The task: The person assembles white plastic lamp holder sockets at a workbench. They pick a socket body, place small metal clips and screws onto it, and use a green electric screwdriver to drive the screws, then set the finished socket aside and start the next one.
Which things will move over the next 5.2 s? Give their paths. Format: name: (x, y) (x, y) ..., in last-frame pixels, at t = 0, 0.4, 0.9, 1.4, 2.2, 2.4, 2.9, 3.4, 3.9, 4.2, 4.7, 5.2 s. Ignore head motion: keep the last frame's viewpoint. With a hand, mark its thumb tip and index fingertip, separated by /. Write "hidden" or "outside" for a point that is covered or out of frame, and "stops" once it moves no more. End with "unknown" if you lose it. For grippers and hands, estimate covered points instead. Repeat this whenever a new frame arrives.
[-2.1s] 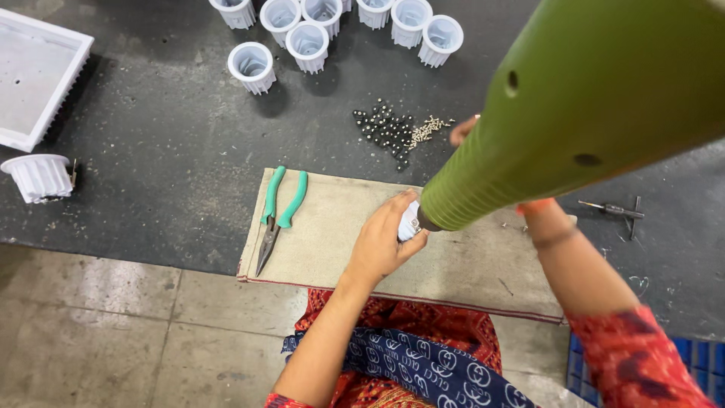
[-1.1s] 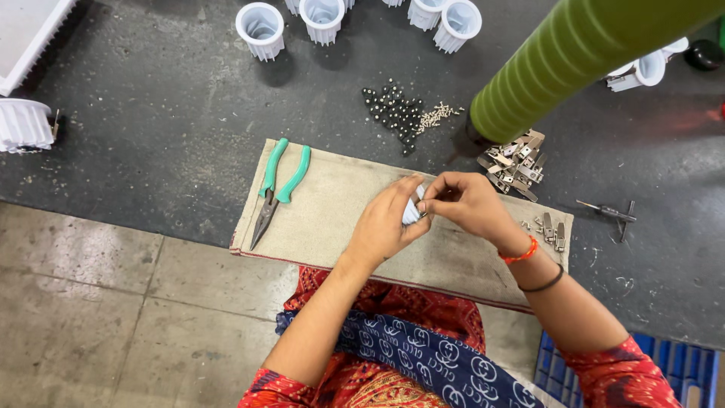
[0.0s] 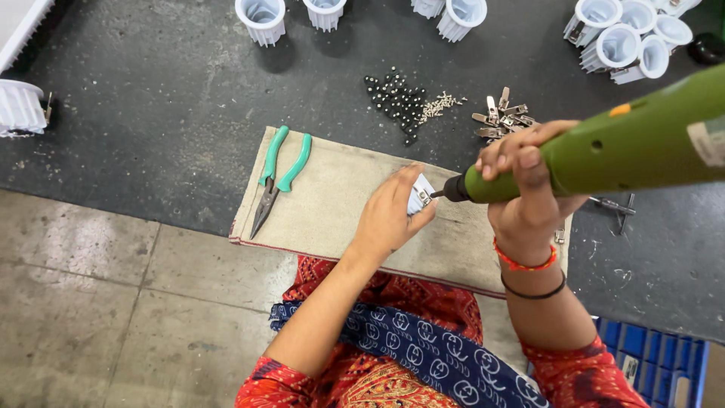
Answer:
green electric screwdriver: (617, 147) (606, 164) (596, 171) (581, 175) outside outside outside outside (635, 14) (625, 94) (602, 137) (599, 145)
white plastic socket: (419, 196) (421, 195) (428, 197) (432, 201) (412, 199) (411, 206) (510, 145) (627, 83) (615, 82) stops
white plastic socket: (262, 18) (262, 18) (262, 18) (262, 18) (262, 18) (262, 18) (262, 18) (283, 26) (405, 195) (410, 189) (421, 202) (419, 199)
left hand: (433, 204)/(418, 166) (435, 203)/(420, 165) (440, 206)/(425, 167) (441, 209)/(428, 170) (427, 216)/(403, 160) (423, 222)/(412, 169) (395, 180)/(392, 151) outside/(281, 2) (382, 183)/(388, 169) (422, 215)/(403, 162) (418, 224)/(430, 180) (376, 122)/(394, 100)
right hand: (529, 150)/(535, 144) (531, 163)/(534, 155) (506, 165)/(526, 162) (506, 180)/(527, 171) (436, 205)/(445, 186) (422, 222)/(430, 206) (506, 144)/(535, 124) (618, 32)/(673, 17) (494, 112)/(525, 44) (507, 143)/(526, 110) (494, 164)/(508, 142) (488, 168)/(504, 148)

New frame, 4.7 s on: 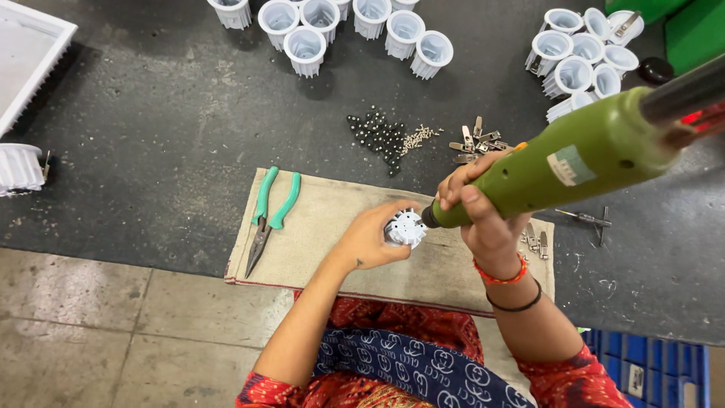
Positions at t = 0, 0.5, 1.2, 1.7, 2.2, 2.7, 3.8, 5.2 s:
green electric screwdriver: (555, 164) (554, 171) (550, 169) (553, 178) (587, 168) (583, 179) (575, 187) (583, 191)
black bead with screw: hidden hidden hidden (362, 157) (416, 219) (418, 224) (418, 226) hidden
left hand: (407, 249)/(415, 206) (360, 155)/(375, 135) (361, 163)/(360, 154) (366, 160)/(364, 151) (408, 225)/(409, 215) (410, 238)/(412, 225) (411, 237)/(409, 228) (408, 231)/(404, 224)
right hand: (467, 191)/(478, 170) (463, 194)/(476, 175) (449, 191)/(467, 174) (454, 198)/(471, 179) (488, 182)/(506, 168) (487, 191)/(503, 178) (481, 195)/(500, 182) (487, 199)/(507, 186)

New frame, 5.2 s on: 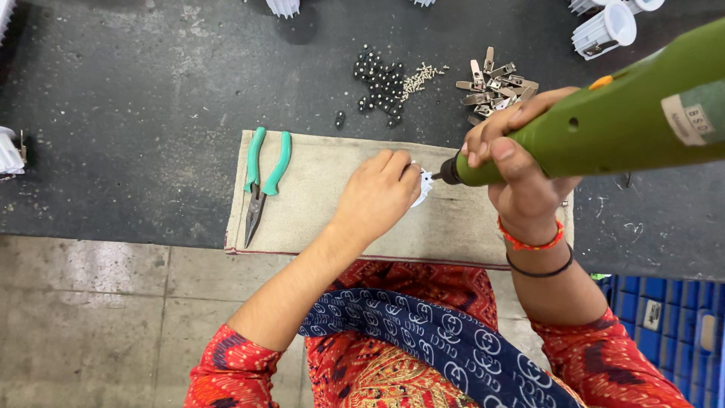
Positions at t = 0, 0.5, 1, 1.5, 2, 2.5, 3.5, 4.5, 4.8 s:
green electric screwdriver: (617, 121) (614, 123) (607, 120) (588, 122) (587, 123) (599, 106) (601, 50) (586, 108) (561, 94)
white plastic socket: (419, 186) (418, 184) (418, 185) (413, 185) (416, 185) (411, 182) (409, 185) (405, 181) (406, 187)
left hand: (414, 184)/(409, 177) (414, 193)/(411, 184) (413, 191)/(415, 181) (413, 186)/(408, 180) (414, 184)/(410, 182) (434, 201)/(408, 154) (418, 206)/(405, 158) (404, 184)/(390, 131) (209, 172)/(281, 107)
right hand: (499, 142)/(523, 124) (495, 142)/(520, 127) (491, 140)/(516, 122) (476, 139)/(500, 124) (464, 141)/(488, 128) (483, 133)/(502, 116) (479, 109)/(494, 87) (470, 140)/(488, 118) (464, 133)/(481, 111)

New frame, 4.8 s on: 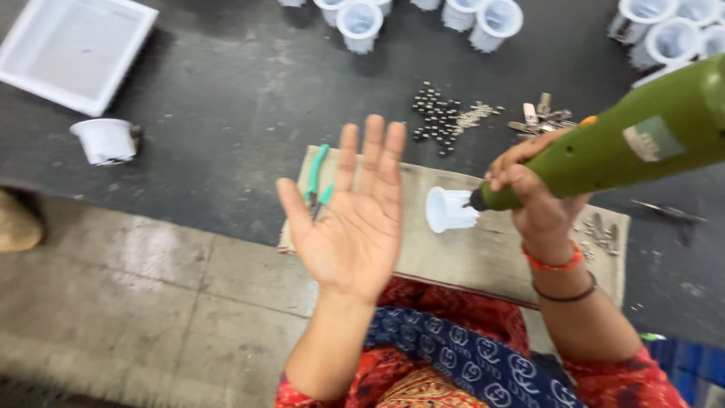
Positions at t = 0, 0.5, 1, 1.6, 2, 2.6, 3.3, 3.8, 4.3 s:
green electric screwdriver: (617, 145) (636, 107) (621, 52) stops
metal spring clip: hidden hidden hidden (574, 176) (555, 193) (502, 221) (458, 215) (452, 215) (451, 217)
left hand: (281, 179)/(352, 131) outside/(507, 317) outside/(546, 376) outside/(410, 315) (383, 352)/(329, 266) (421, 293)/(357, 211) (454, 239)/(449, 180) (456, 236)/(446, 185) (459, 225)/(451, 186)
right hand: (515, 171)/(534, 153) (526, 162)/(546, 131) (649, 162)/(615, 130) (574, 180)/(576, 167) (551, 197)/(551, 188) (499, 232)/(504, 218) (459, 229)/(465, 211) (454, 228)/(459, 214) (488, 140)/(490, 127)

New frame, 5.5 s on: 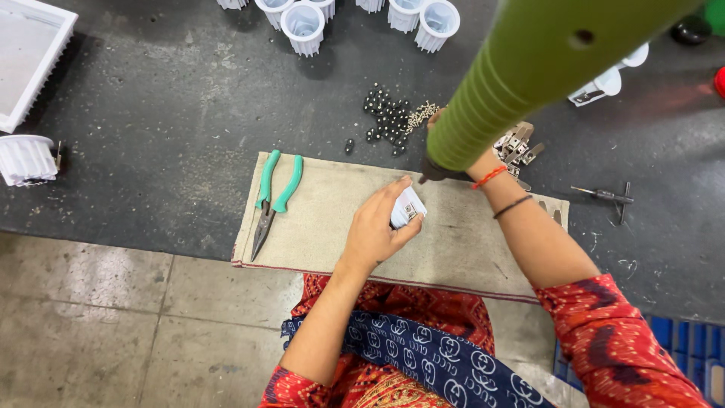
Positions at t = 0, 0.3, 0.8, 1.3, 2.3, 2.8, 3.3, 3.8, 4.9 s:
green electric screwdriver: (532, 62) (532, 62) (532, 62) (532, 62) (532, 62) (532, 62) (532, 62) (566, 121) (566, 174)
metal spring clip: (410, 211) (412, 205) (413, 201) (413, 201) (414, 197) (414, 198) (418, 204) stops
left hand: (420, 216)/(407, 179) (421, 218)/(409, 177) (422, 217)/(411, 176) (423, 216)/(412, 174) (426, 218)/(414, 174) (426, 217)/(414, 174) (427, 212)/(412, 174) (429, 212)/(411, 174) (434, 213)/(416, 173)
right hand: (421, 126)/(422, 111) (429, 201)/(423, 188) (425, 215)/(416, 203) (430, 217)/(425, 210) (428, 211)/(421, 202) (425, 209)/(423, 199) (459, 163)/(454, 162) (500, 130)/(527, 106) (493, 175)/(524, 149)

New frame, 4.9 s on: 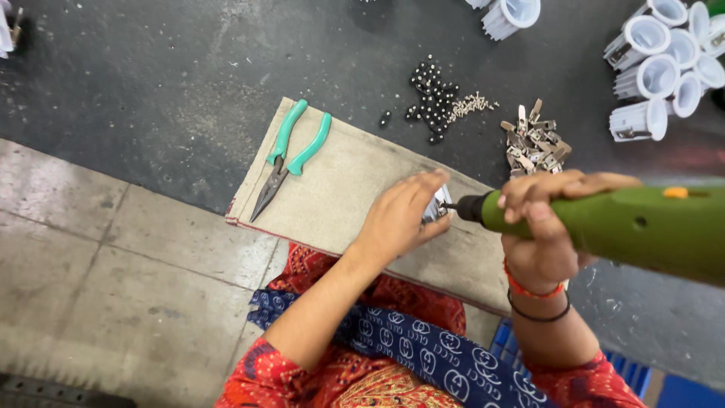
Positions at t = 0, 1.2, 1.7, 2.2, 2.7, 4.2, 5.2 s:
green electric screwdriver: (629, 227) (683, 226) (664, 220) (655, 179) (675, 185) outside outside
white plastic socket: (436, 204) (416, 220) (421, 212) (428, 213) (432, 224) (399, 222) (423, 219)
metal spring clip: hidden hidden hidden hidden hidden (495, 145) (436, 220)
left hand: (448, 218)/(443, 173) (427, 239)/(418, 174) (427, 234)/(427, 184) (439, 232)/(438, 188) outside (407, 232)/(395, 181) (424, 233)/(413, 179)
right hand: (541, 203)/(584, 186) (557, 208)/(598, 194) (517, 201)/(557, 185) (511, 187)/(573, 153) (592, 184)/(607, 155) (472, 168)/(472, 170) (439, 237)/(451, 232)

